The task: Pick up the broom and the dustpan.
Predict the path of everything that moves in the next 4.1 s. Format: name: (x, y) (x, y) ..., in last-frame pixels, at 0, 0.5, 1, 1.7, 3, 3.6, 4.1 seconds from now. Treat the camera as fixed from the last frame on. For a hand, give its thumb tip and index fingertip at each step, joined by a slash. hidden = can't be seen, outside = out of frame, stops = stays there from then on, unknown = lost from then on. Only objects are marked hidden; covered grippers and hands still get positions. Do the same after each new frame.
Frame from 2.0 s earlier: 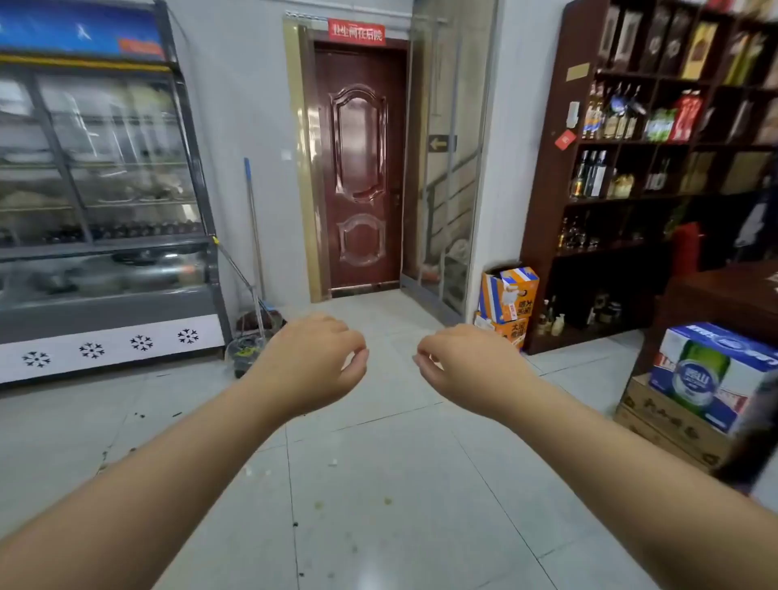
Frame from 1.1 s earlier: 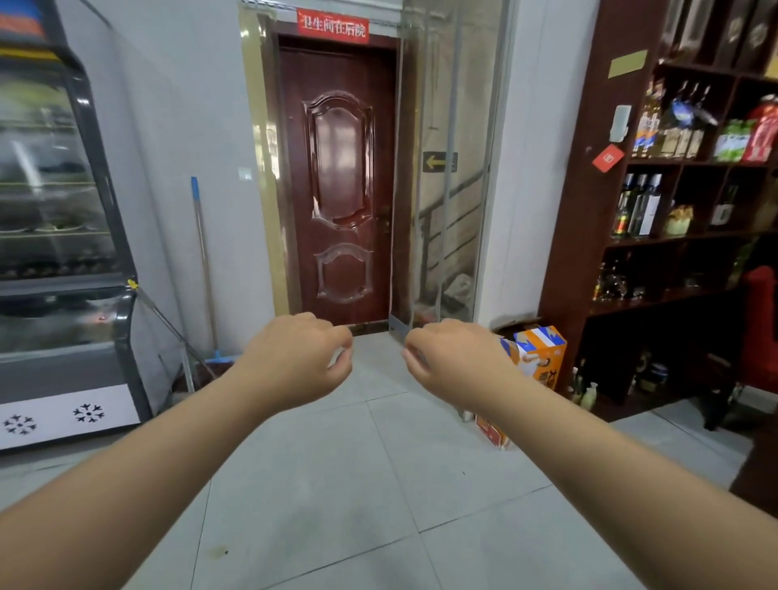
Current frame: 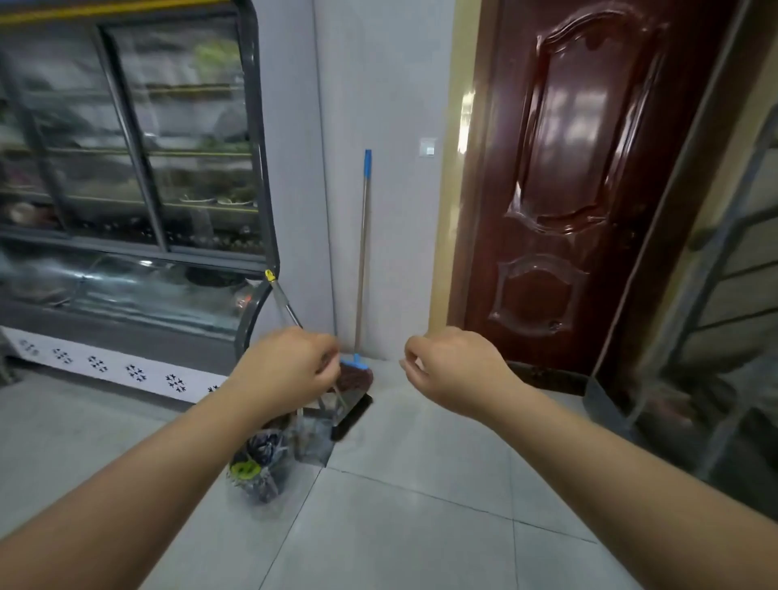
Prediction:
gray broom with metal handle and yellow loop: (295, 321) (295, 321) (295, 321) (295, 321) (316, 320) (361, 297) (396, 307)
left hand: (338, 348)/(332, 354) (362, 286)/(359, 290) (338, 273)/(337, 278) (303, 278)/(307, 279) (302, 309)/(310, 306) (355, 302)/(365, 304) (397, 321)/(398, 319)
right hand: (397, 348)/(409, 348) (390, 282)/(395, 287) (366, 267)/(369, 273) (323, 279)/(328, 283) (308, 316)/(312, 318) (356, 283)/(359, 290) (388, 289)/(391, 288)

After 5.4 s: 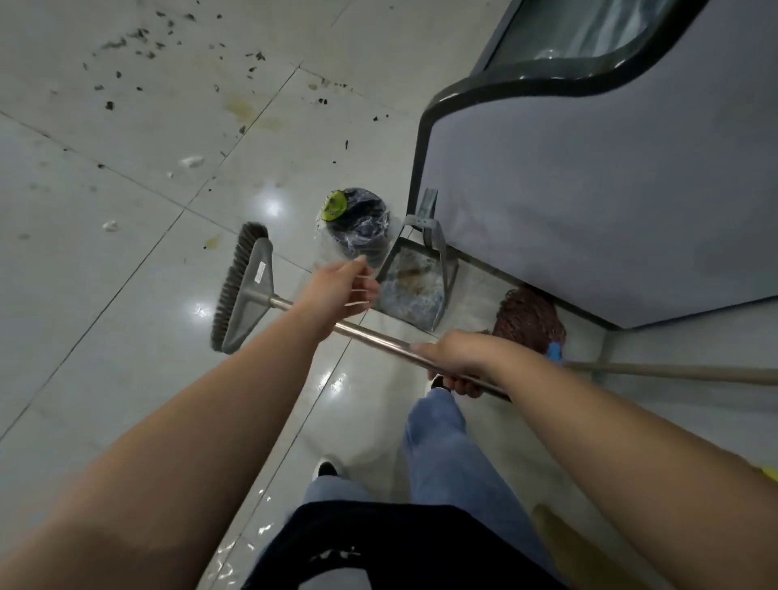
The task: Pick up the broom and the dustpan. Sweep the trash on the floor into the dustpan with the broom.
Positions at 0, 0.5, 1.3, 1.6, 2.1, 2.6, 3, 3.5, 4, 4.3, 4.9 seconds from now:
gray broom with metal handle and yellow loop: (383, 343) (421, 298) (445, 290) (437, 312) (381, 402) (380, 420) (355, 413) (356, 411) (355, 394) (353, 352) (307, 205)
gray metal dustpan with upright handle: (416, 277) (416, 277) (414, 292) (373, 334) (318, 373) (312, 391) (312, 394) (312, 395) (239, 344) (160, 325) (182, 320)
left hand: (363, 257)/(374, 273) (416, 213)/(419, 223) (431, 251)/(410, 267) (369, 266)/(358, 292) (281, 370)/(294, 375) (289, 389)/(296, 390) (267, 402)/(278, 422) (276, 390)/(275, 417) (103, 373)/(131, 387) (10, 369)/(34, 390) (23, 270)/(27, 288)
right hand: (409, 343)/(431, 378) (429, 293)/(454, 316) (463, 285)/(495, 301) (463, 301)/(501, 315) (402, 388)/(437, 392) (393, 410)/(414, 404) (358, 403)/(390, 396) (361, 401)/(394, 391) (374, 380)/(396, 383) (361, 337)/(401, 346) (316, 209)/(333, 224)

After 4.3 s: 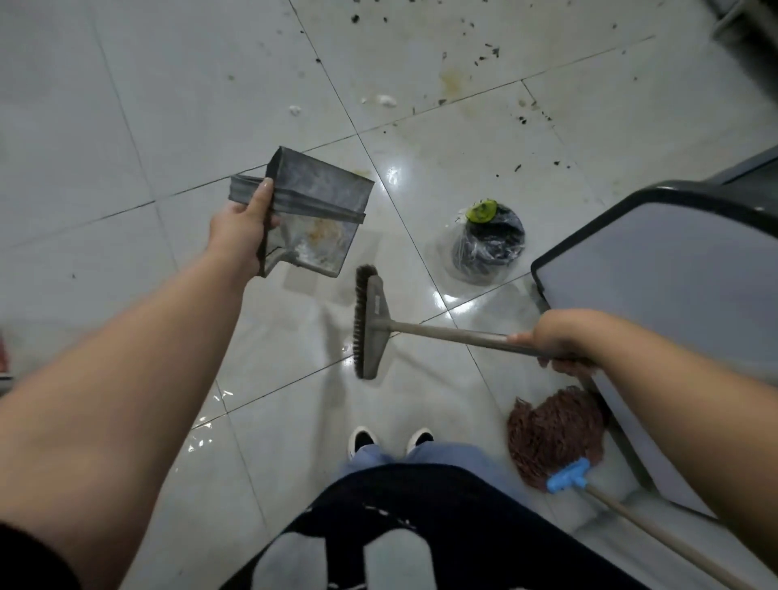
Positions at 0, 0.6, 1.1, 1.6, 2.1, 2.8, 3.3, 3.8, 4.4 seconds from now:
gray broom with metal handle and yellow loop: (492, 342) (519, 199) (542, 52) (582, 2) (636, 50) (594, 42) (632, 55) (608, 100) (594, 72)
gray metal dustpan with upright handle: (314, 213) (353, 163) (426, 7) outside outside outside outside outside outside
left hand: (268, 176)/(270, 202) (303, 112)/(297, 126) outside outside outside outside outside outside outside
right hand: (509, 335)/(547, 366) (523, 209)/(534, 230) (533, 71)/(540, 78) (579, 10)/(572, 22) (631, 58)/(624, 60) (586, 53)/(596, 35) (623, 59)/(625, 62) (599, 95)/(600, 107) (586, 78)/(591, 67)

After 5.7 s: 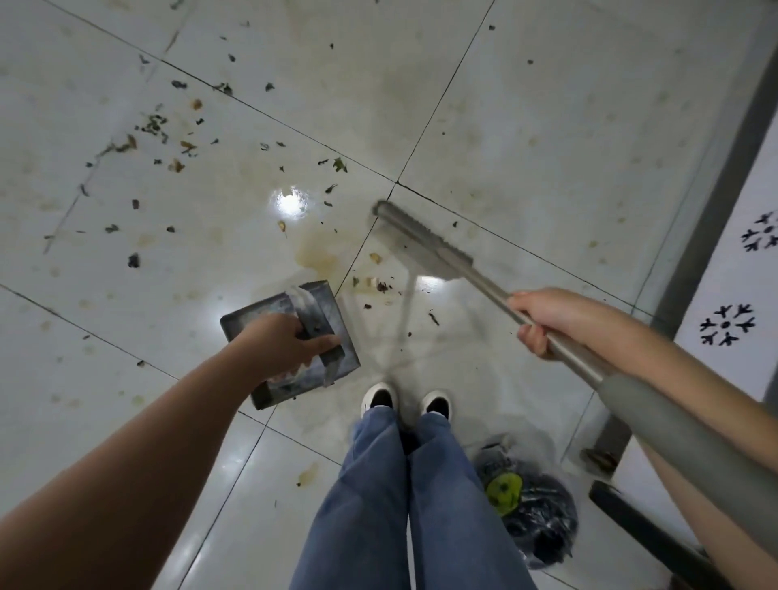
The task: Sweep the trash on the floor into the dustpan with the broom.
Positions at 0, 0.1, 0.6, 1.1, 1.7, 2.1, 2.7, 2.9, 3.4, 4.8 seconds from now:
gray broom with metal handle and yellow loop: (523, 316) (519, 289) (507, 347) (442, 386) (415, 423) (417, 419) (438, 549) (453, 578) outside outside
gray metal dustpan with upright handle: (298, 342) (293, 344) (290, 353) (273, 379) (249, 392) (206, 435) outside outside outside outside
left hand: (337, 334)/(307, 354) (333, 337)/(302, 360) (324, 349)/(294, 368) (308, 375)/(276, 396) (286, 388)/(259, 406) (252, 427)/(220, 450) outside outside outside outside
right hand: (501, 304)/(512, 317) (507, 284)/(518, 297) (487, 337)/(485, 338) (427, 379)/(421, 398) (403, 407)/(414, 426) (405, 404)/(404, 423) (427, 523)/(442, 569) (439, 552)/outside outside outside

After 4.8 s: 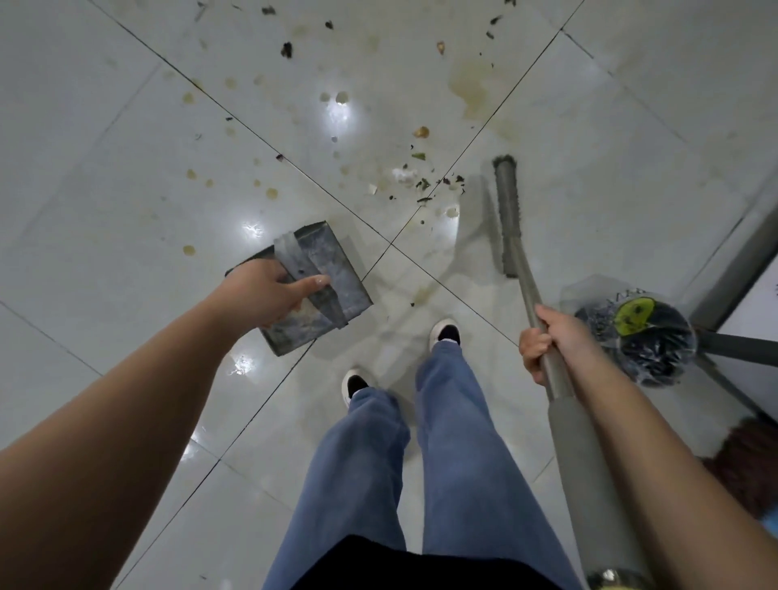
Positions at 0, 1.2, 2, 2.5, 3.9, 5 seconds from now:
gray broom with metal handle and yellow loop: (537, 319) (578, 162) (352, 214) (242, 264) (307, 62) (147, 73)
gray metal dustpan with upright handle: (306, 287) (336, 259) (142, 369) (136, 347) (43, 147) outside
left hand: (327, 276)/(292, 305) (334, 242)/(314, 281) (163, 343)/(149, 391) (169, 326)/(149, 373) (84, 131)/(59, 178) (11, 122)/outside
right hand: (530, 304)/(536, 325) (566, 155)/(596, 162) (341, 203)/(340, 210) (237, 261)/(238, 258) (302, 67)/(305, 62) (140, 85)/(157, 90)

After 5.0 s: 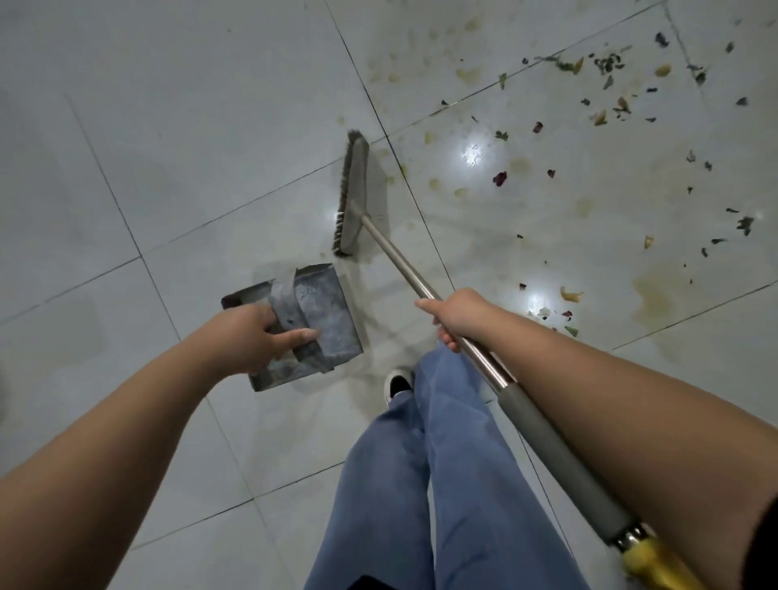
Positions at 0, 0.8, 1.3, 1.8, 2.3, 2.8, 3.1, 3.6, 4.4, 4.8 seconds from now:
gray broom with metal handle and yellow loop: (432, 299) (574, 232) (556, 205) (545, 133) (595, 85) outside outside outside outside (775, 36)
gray metal dustpan with upright handle: (299, 326) (348, 219) (361, 162) (358, 82) outside outside outside outside outside outside
left hand: (313, 331)/(274, 349) (369, 223)/(321, 250) (374, 154)/(334, 172) (376, 51)/(332, 73) outside/(368, 1) outside outside outside outside outside
right hand: (417, 301)/(434, 324) (584, 236)/(612, 273) (570, 216)/(597, 252) (546, 145)/(566, 176) (596, 99)/(619, 119) (610, 21)/(634, 46) outside outside outside (773, 61)/outside

